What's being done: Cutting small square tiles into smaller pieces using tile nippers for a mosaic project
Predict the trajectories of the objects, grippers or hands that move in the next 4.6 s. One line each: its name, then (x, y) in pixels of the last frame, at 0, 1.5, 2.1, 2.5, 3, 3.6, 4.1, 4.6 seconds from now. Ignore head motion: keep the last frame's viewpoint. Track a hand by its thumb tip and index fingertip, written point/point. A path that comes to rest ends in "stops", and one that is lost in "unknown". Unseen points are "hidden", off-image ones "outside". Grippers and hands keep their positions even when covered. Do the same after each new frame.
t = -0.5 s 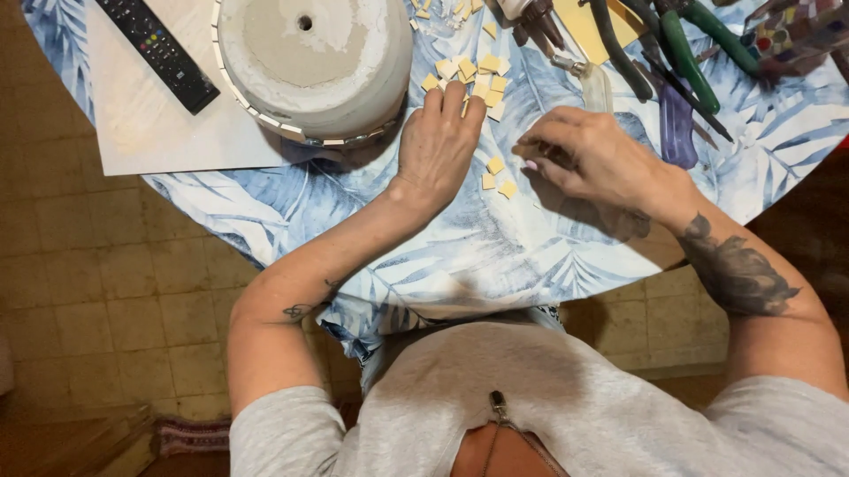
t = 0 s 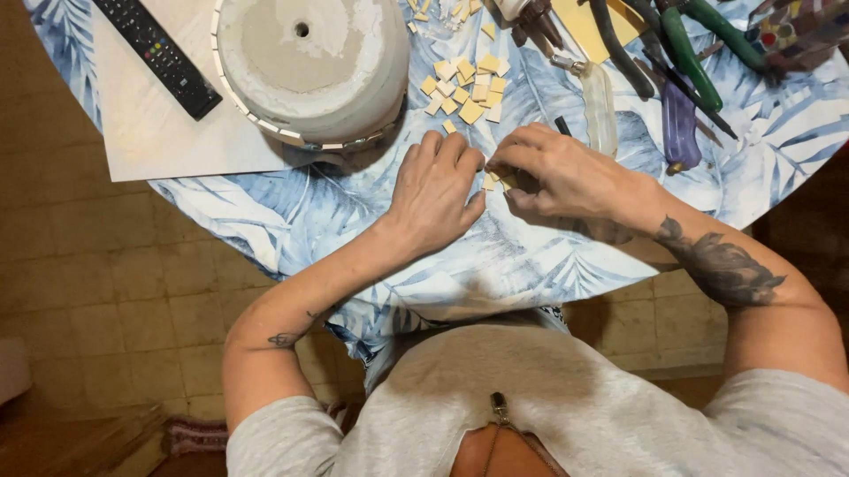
small yellow square tile: (488, 182) (488, 159) (504, 168) (508, 128) stops
small yellow square tile: (497, 172) hidden (473, 131) stops
left hand: (477, 195)/(476, 168) (476, 161)/(474, 145) (495, 253)/(493, 219) (495, 249)/(498, 215) (528, 308)/(559, 308) (511, 309)/(541, 310) (511, 331)/(544, 334) (500, 314)/(528, 303)
right hand: (510, 193)/(497, 164) (504, 167)/(501, 147) (535, 175)/(532, 155) (513, 136)/(517, 117) (518, 157)/(490, 165) (448, 188)/(418, 215) (487, 213)/(478, 246) (491, 210)/(455, 224)

